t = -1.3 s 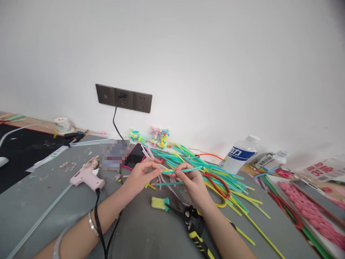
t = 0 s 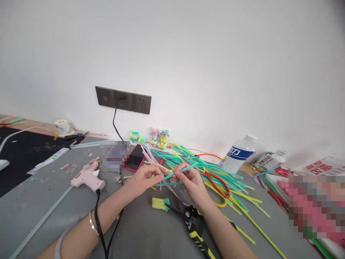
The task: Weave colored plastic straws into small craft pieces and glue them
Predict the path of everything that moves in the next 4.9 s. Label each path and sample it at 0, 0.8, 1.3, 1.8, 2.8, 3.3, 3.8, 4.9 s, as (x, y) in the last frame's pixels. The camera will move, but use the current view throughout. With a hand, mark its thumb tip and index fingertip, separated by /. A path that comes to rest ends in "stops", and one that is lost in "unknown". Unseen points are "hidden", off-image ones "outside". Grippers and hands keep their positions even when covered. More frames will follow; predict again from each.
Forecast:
teal pipe cleaner: (180, 171) (179, 175) (178, 180) (179, 178) (178, 176) (174, 176) stops
left hand: (166, 177)/(161, 184) (163, 169)/(162, 173) (163, 169)/(163, 172) (162, 168)/(162, 173) (164, 170)/(164, 174) (170, 190)/(164, 194) (163, 168)/(164, 172) (165, 170)/(165, 173)
right hand: (177, 170)/(176, 173) (174, 175)/(176, 179) (170, 181)/(173, 183) (171, 179)/(173, 180) (172, 176)/(175, 178) (171, 177)/(172, 179) (173, 176)/(179, 179) (175, 177)/(178, 179)

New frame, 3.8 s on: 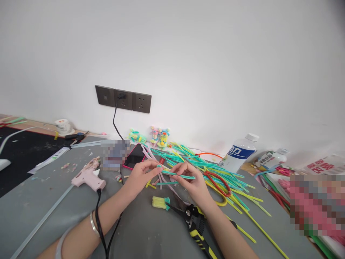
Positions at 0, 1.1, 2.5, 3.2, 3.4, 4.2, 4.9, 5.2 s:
left hand: (163, 168)/(164, 171) (165, 169)/(165, 172) (168, 179)/(160, 183) (166, 174)/(165, 178) (164, 168)/(159, 174) (169, 187)/(164, 190) (165, 174)/(164, 177) (169, 183)/(163, 190)
right hand: (173, 175)/(179, 178) (176, 176)/(178, 178) (180, 172)/(182, 173) (182, 171)/(184, 172) (178, 174)/(180, 176) (179, 173)/(180, 175) (174, 175)/(173, 175) (174, 176)/(173, 177)

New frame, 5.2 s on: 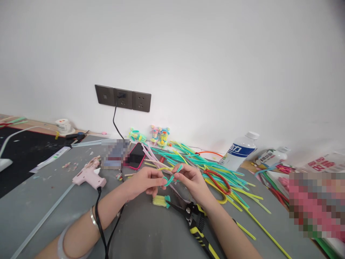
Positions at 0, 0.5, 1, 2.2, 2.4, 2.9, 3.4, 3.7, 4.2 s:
teal pipe cleaner: (172, 178) (170, 185) (169, 187) (173, 176) (171, 178) (171, 182) (171, 179) (172, 178) (170, 182)
left hand: (169, 181)/(164, 188) (169, 197)/(165, 201) (169, 197)/(166, 201) (169, 177)/(166, 180) (171, 181)/(167, 186) (172, 190)/(169, 194) (172, 185)/(167, 185) (172, 182)/(167, 186) (171, 187)/(162, 190)
right hand: (174, 174)/(173, 175) (170, 182)/(170, 183) (167, 193)/(167, 194) (168, 177)/(172, 180) (172, 175)/(173, 177) (169, 185)/(173, 186) (169, 177)/(172, 181) (169, 177)/(173, 182) (173, 178)/(174, 182)

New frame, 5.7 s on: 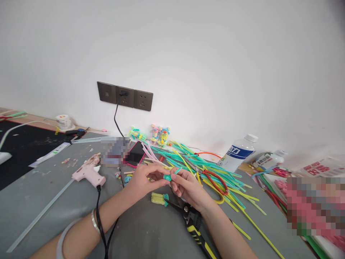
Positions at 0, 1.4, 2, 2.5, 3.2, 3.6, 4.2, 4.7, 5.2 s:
teal pipe cleaner: (169, 177) (168, 174) (167, 177) (160, 177) hidden hidden hidden hidden hidden
black and yellow pliers: (190, 216) (190, 216) (190, 216) (190, 216) (192, 215) (193, 214) (206, 212) (198, 223) (200, 227)
yellow and teal craft piece: (160, 199) (160, 199) (160, 199) (160, 199) (159, 197) (159, 197) (161, 179) (160, 171) (161, 175)
left hand: (169, 181)/(170, 177) (169, 175)/(166, 173) (169, 180)/(165, 174) (161, 182)/(161, 174) (156, 199)/(153, 195) (158, 198)/(150, 193) (161, 184)/(158, 179) (161, 175)/(157, 172) (162, 179)/(158, 176)
right hand: (171, 174)/(170, 178) (171, 173)/(171, 176) (169, 176)/(170, 179) (188, 187)/(193, 198) (196, 236)/(196, 234) (196, 236)/(195, 233) (203, 231)/(205, 232) (203, 246)/(203, 247) (202, 240)/(208, 258)

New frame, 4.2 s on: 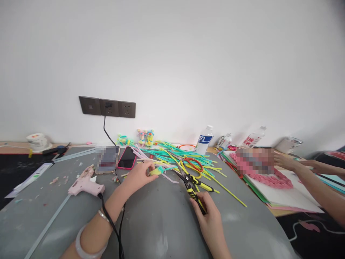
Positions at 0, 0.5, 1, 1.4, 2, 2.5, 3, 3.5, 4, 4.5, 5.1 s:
black and yellow pliers: (191, 185) (188, 194) (189, 196) (190, 193) (192, 191) (193, 197) (189, 184) (187, 186) (186, 187) (184, 185) (183, 183)
left hand: (157, 175)/(153, 173) (155, 169)/(151, 168) (156, 172)/(153, 171) (159, 178)/(156, 175) (159, 177)/(157, 174) (156, 176)/(156, 177) (162, 186)/(163, 177) (164, 183)/(162, 181) (162, 180)/(161, 183) (161, 183)/(158, 186) (161, 177)/(157, 182)
right hand: (192, 199)/(194, 200) (193, 208)/(194, 210) (192, 204)/(198, 215) (194, 208)/(193, 210) (203, 210)/(200, 203) (206, 213)/(199, 204) (190, 199)/(187, 192) (188, 202)/(185, 195) (188, 201)/(184, 194) (187, 198)/(182, 195) (186, 196)/(181, 191)

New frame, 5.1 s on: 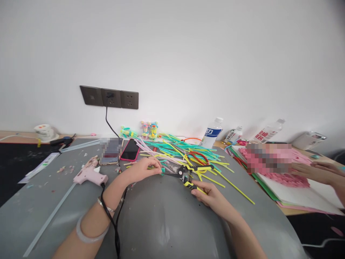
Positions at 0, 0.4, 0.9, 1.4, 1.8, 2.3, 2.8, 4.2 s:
black and yellow pliers: (187, 176) (186, 176) (186, 176) (188, 177) (190, 177) (192, 178) (197, 197) (204, 178)
left hand: (163, 170)/(160, 175) (161, 172)/(162, 175) (159, 170)/(162, 173) (161, 170)/(161, 173) (161, 168)/(160, 170) (154, 155)/(153, 159) (155, 164)/(147, 169) (157, 171)/(159, 168)
right hand: (190, 189)/(185, 184) (190, 189)/(185, 183) (191, 188)/(185, 189) (190, 191)/(186, 187) (191, 192)/(189, 187) (193, 192)/(190, 187) (202, 217)/(199, 216) (159, 162)/(156, 160)

